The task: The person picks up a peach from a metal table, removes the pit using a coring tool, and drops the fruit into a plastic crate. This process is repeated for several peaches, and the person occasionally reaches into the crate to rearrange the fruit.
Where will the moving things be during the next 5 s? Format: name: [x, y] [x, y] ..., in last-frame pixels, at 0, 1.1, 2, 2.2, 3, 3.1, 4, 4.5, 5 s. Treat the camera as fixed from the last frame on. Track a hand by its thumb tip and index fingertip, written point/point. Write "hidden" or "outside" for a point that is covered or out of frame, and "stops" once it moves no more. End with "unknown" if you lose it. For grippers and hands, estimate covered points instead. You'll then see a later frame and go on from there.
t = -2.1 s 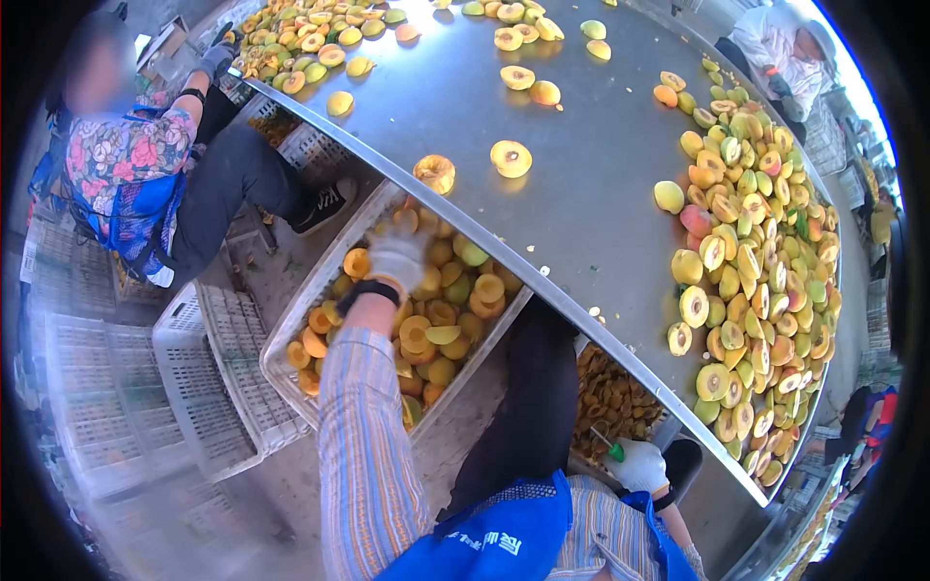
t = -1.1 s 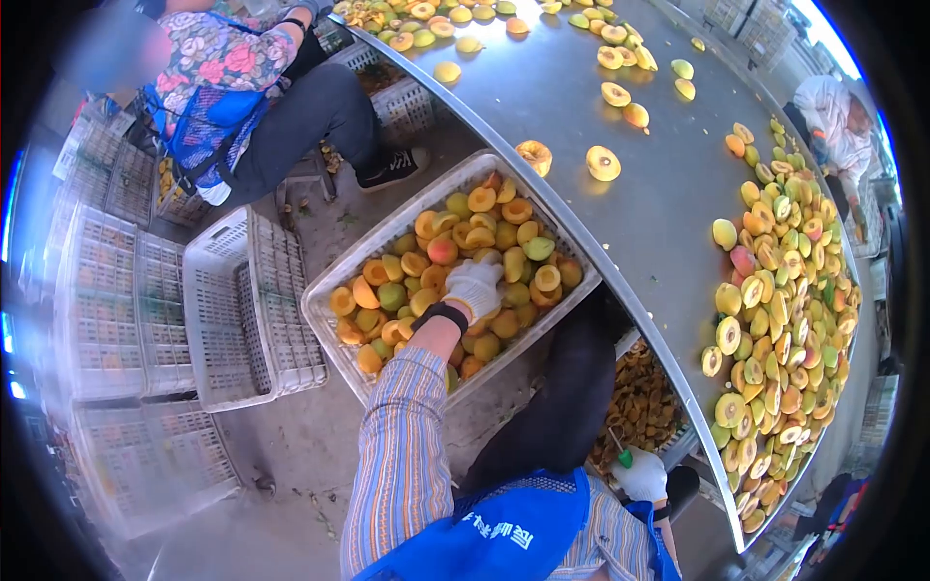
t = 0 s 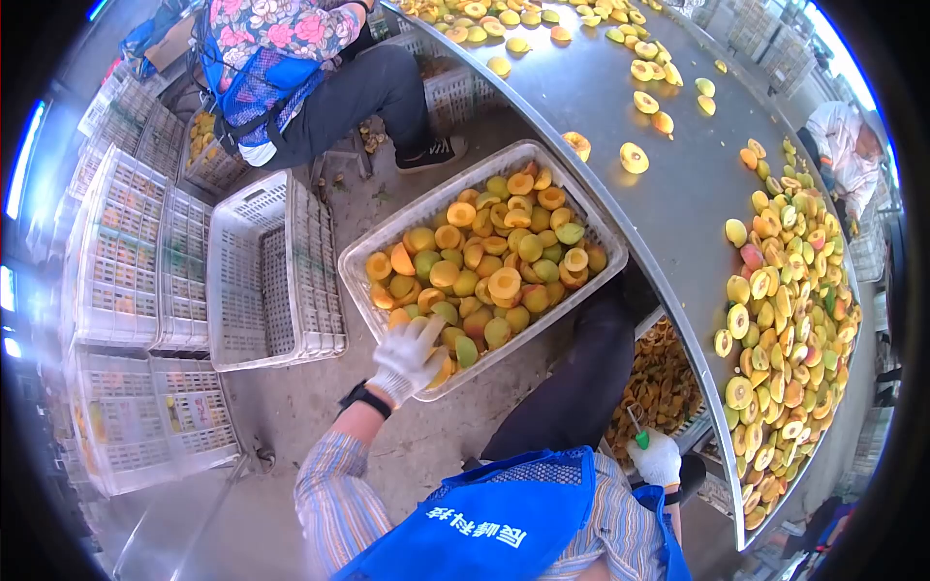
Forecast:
green-handled coring tool: [641, 436] [634, 438] [637, 444] [631, 445] [652, 444] [661, 448] [688, 481] [674, 500] [676, 513]
white plastic crate of peach halves: [482, 264] [480, 265] [497, 282] [495, 284] [499, 282] [494, 282] [495, 295] stops
left hand: [444, 354]/[444, 318] [384, 312]/[383, 311] [402, 332]/[413, 351] [400, 336]/[409, 356] [373, 337]/[404, 353] [362, 326]/[390, 345] [350, 316]/[379, 331] [671, 333]/[674, 310] [752, 423]/[758, 418]
right hand: [633, 441]/[640, 440] [630, 445]/[636, 445] [635, 452]/[636, 456] [630, 454]/[635, 457] [645, 453]/[651, 457] [651, 455]/[658, 461] [680, 487]/[684, 485] [667, 509]/[678, 489] [668, 523]/[681, 504]

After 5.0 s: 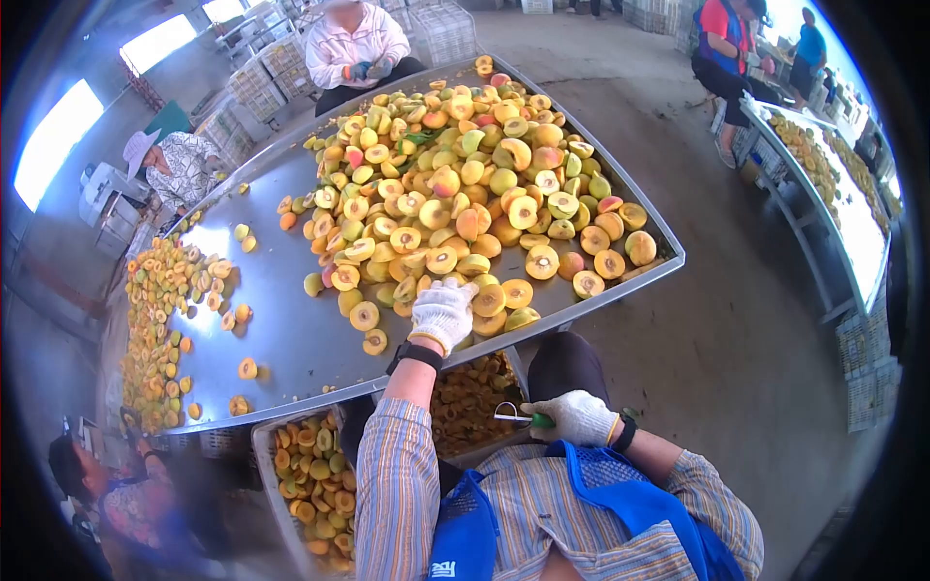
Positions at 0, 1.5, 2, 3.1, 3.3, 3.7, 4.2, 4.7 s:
green-handled coring tool: [535, 420] [479, 414] [436, 435] [457, 443] [457, 447] [469, 428] [484, 440] [473, 401]
yellow peach half: hidden [386, 399] [386, 428] [413, 434] [416, 443] hidden hidden hidden
orange-yellow peach half: hidden [462, 336] [462, 336] [462, 336] [462, 336] [462, 336] [412, 340] [356, 344]
left hand: [468, 305]/[471, 290] [346, 388]/[373, 367] [334, 410]/[372, 399] [371, 388]/[407, 416] [388, 393]/[417, 430] [311, 420]/[311, 426] [470, 326]/[471, 311] [336, 338]/[354, 319]
right hand: [538, 434]/[528, 410] [469, 437]/[466, 401] [432, 451]/[425, 423] [455, 472]/[455, 463] [449, 466]/[446, 455] [471, 446]/[468, 432] [488, 452]/[479, 433] [464, 423]/[462, 392]

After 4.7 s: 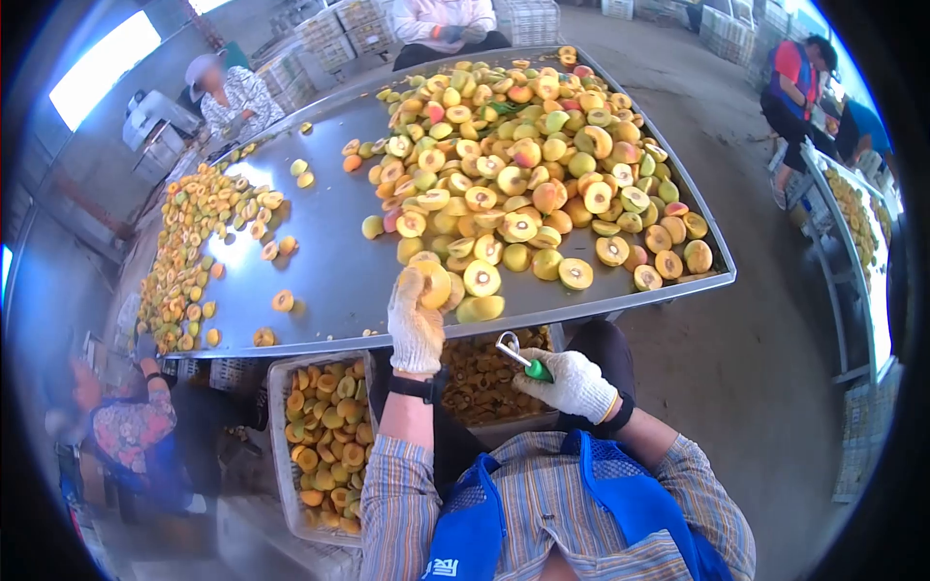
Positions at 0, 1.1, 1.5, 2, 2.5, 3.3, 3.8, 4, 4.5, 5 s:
green-handled coring tool: [530, 366] [518, 391] [509, 407] [509, 393] [525, 402] [503, 384] [510, 391] [511, 392] [513, 403] [498, 422]
orange-yellow peach half: [429, 283] [486, 375] [482, 379] [354, 392] hidden hidden hidden hidden hidden hidden
green-yellow peach half: [469, 311] [469, 311] [469, 311] [469, 311] [461, 333] [449, 366] [464, 373] [473, 378] [478, 386] [469, 394]
left hand: [407, 274]/[427, 260] [447, 343]/[479, 348] [454, 337]/[485, 369] [324, 365]/[341, 369] [496, 299]/[467, 296] [415, 343]/[449, 327] [431, 350]/[471, 341] [438, 351]/[480, 345] [446, 347]/[491, 355] [430, 344]/[474, 370]
right hand: [519, 386]/[519, 356] [516, 397]/[514, 388] [501, 438]/[494, 428] [512, 414]/[511, 404] [525, 414]/[523, 399] [495, 395]/[493, 366] [507, 406]/[506, 379] [509, 406]/[508, 381] [508, 418]/[510, 409] [496, 466]/[477, 461]

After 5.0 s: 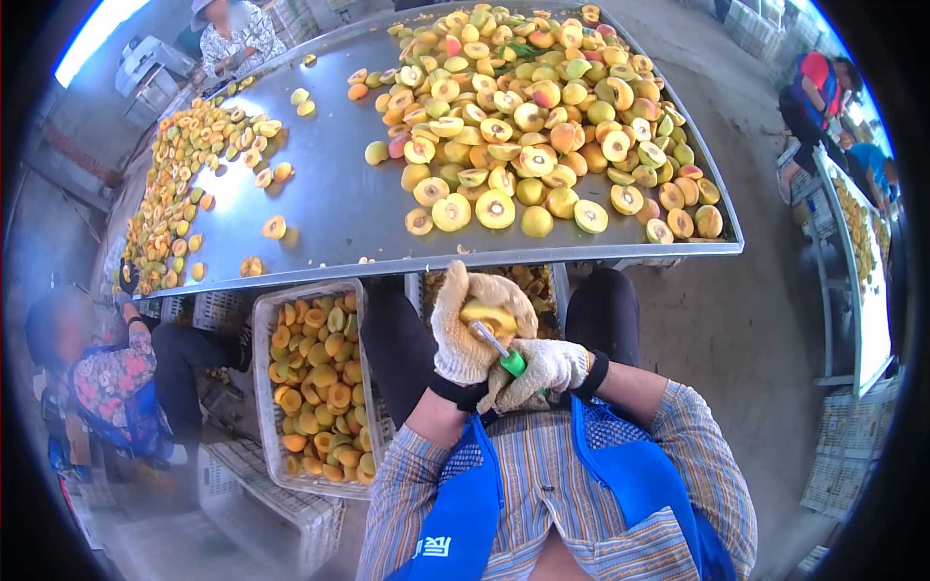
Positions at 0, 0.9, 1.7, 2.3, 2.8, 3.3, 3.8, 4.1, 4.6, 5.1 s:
green-handled coring tool: [509, 359] [533, 349] [527, 317] [529, 336] [523, 354] [540, 328] [532, 323] [512, 303] [520, 320] [517, 344]
yellow peach half: [536, 222] hidden [491, 292] [513, 313] [515, 326] hidden hidden hidden hidden hidden
small yellow peach half: [418, 221] [418, 221] [418, 221] [418, 221] [418, 221] [418, 221] [435, 236] [450, 248] [483, 294] [492, 314]
left hand: [444, 263]/[492, 295] [547, 233]/[536, 210] [456, 272]/[495, 256] [484, 277]/[514, 284] [514, 291]/[527, 305] [346, 296]/[328, 288] [423, 231]/[419, 214] [426, 233]/[448, 226] [451, 270]/[485, 259] [446, 259]/[505, 290]
right hand: [504, 408]/[483, 402] [536, 360]/[529, 342] [521, 331]/[524, 308] [523, 340]/[526, 333] [516, 387]/[506, 374] [534, 346]/[543, 338] [529, 337]/[534, 324] [501, 323]/[499, 291] [509, 334]/[514, 306] [506, 355]/[513, 351]

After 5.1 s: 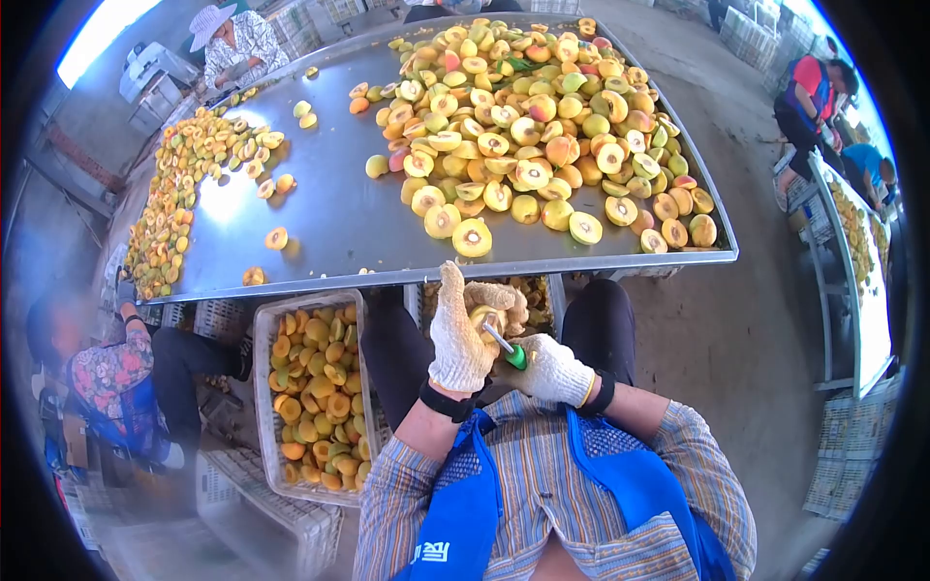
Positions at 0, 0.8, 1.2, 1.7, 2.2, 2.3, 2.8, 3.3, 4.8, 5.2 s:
green-handled coring tool: [513, 353] [510, 354] [530, 336] [532, 347] [543, 317] [529, 322] [522, 333] [528, 339] [499, 348] [510, 340]
small yellow peach half: [487, 322] [430, 310] hidden hidden hidden hidden hidden hidden hidden hidden
yellow peach half: [558, 215] [558, 215] [558, 215] [528, 232] [482, 260] [472, 280] [471, 313] [486, 335] [478, 318] [485, 319]
left hand: [443, 269]/[500, 299] [372, 275]/[422, 295] [452, 243]/[431, 213] [559, 244]/[563, 216] [456, 233]/[491, 231] [440, 256]/[480, 250] [439, 277]/[478, 278] [472, 283]/[503, 309] [414, 282]/[481, 288] [441, 269]/[496, 297]
right hand: [502, 364]/[509, 360] [499, 391]/[491, 386] [530, 350]/[527, 329] [534, 357]/[532, 346] [531, 336]/[526, 303] [520, 340]/[514, 299] [519, 342]/[510, 303] [539, 337]/[532, 329] [491, 362]/[498, 363] [496, 357]/[508, 350]

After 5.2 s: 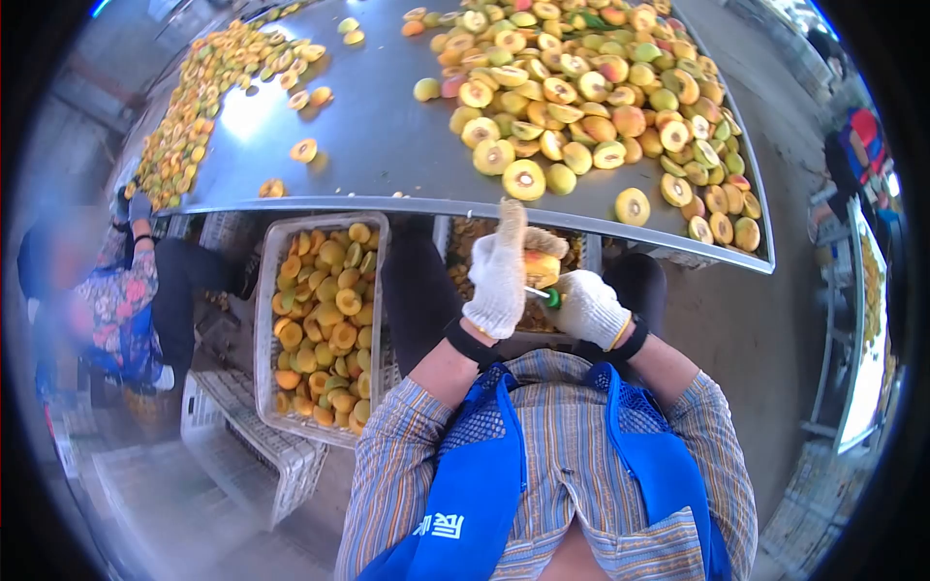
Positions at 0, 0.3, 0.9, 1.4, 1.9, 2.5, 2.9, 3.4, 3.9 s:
green-handled coring tool: [549, 296] [540, 322] [552, 304] [588, 303] [580, 279] [565, 302] [567, 313] [560, 301] [559, 333]
pale green-yellow peach half: [631, 208] [631, 208] [631, 208] [614, 194] [542, 242] [546, 275] [563, 279] [545, 264] [550, 301]
left hand: [503, 204]/[553, 247] [478, 205]/[541, 248] [524, 193]/[510, 160] [623, 192]/[616, 181] [509, 206]/[547, 203] [511, 231]/[553, 239] [556, 222]/[579, 257] [491, 210]/[557, 232] [509, 225]/[561, 289]
right hand: [532, 312]/[544, 307] [521, 357]/[513, 348] [557, 316]/[558, 312] [589, 316]/[590, 306] [571, 291]/[575, 257] [558, 309]/[560, 305] [553, 325]/[552, 321] [549, 312]/[556, 314] [537, 354]/[530, 333]

